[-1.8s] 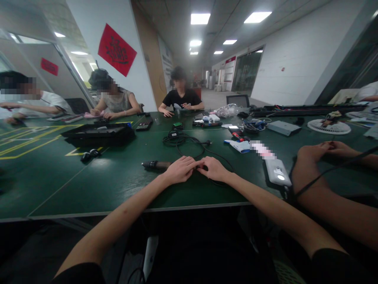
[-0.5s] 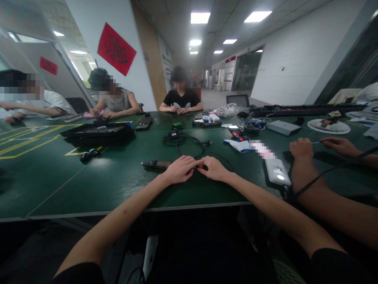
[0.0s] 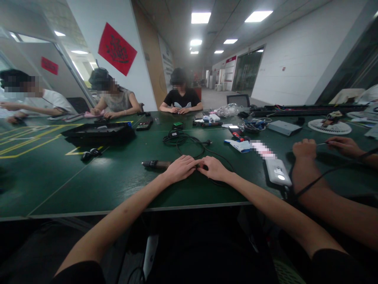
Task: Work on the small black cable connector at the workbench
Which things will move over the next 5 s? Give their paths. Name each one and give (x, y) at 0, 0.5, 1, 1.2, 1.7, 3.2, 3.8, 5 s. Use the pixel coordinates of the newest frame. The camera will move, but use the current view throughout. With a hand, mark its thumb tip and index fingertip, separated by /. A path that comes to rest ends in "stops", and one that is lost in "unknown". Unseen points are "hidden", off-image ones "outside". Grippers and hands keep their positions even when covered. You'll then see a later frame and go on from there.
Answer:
dark electric screwdriver: (165, 165) (165, 165) (165, 165) (165, 165) (165, 165) (166, 166) (165, 165) (125, 161)
black power cable with connector: (194, 148) (194, 147) (194, 147) (194, 147) (194, 147) (194, 148) (194, 148) (183, 149)
left hand: (194, 170)/(203, 161) (194, 169)/(203, 161) (194, 169)/(203, 160) (194, 169)/(203, 161) (194, 170)/(203, 161) (194, 169)/(203, 159) (194, 169)/(203, 160) (156, 155)/(157, 152)

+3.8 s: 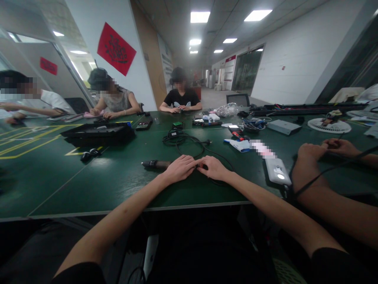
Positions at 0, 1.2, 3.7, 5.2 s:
dark electric screwdriver: (165, 165) (126, 160) (119, 161) (148, 163)
black power cable with connector: (194, 148) (183, 149) stops
left hand: (194, 169)/(203, 159) (156, 154)/(157, 151) (150, 154)/(152, 150) (179, 163)/(176, 161)

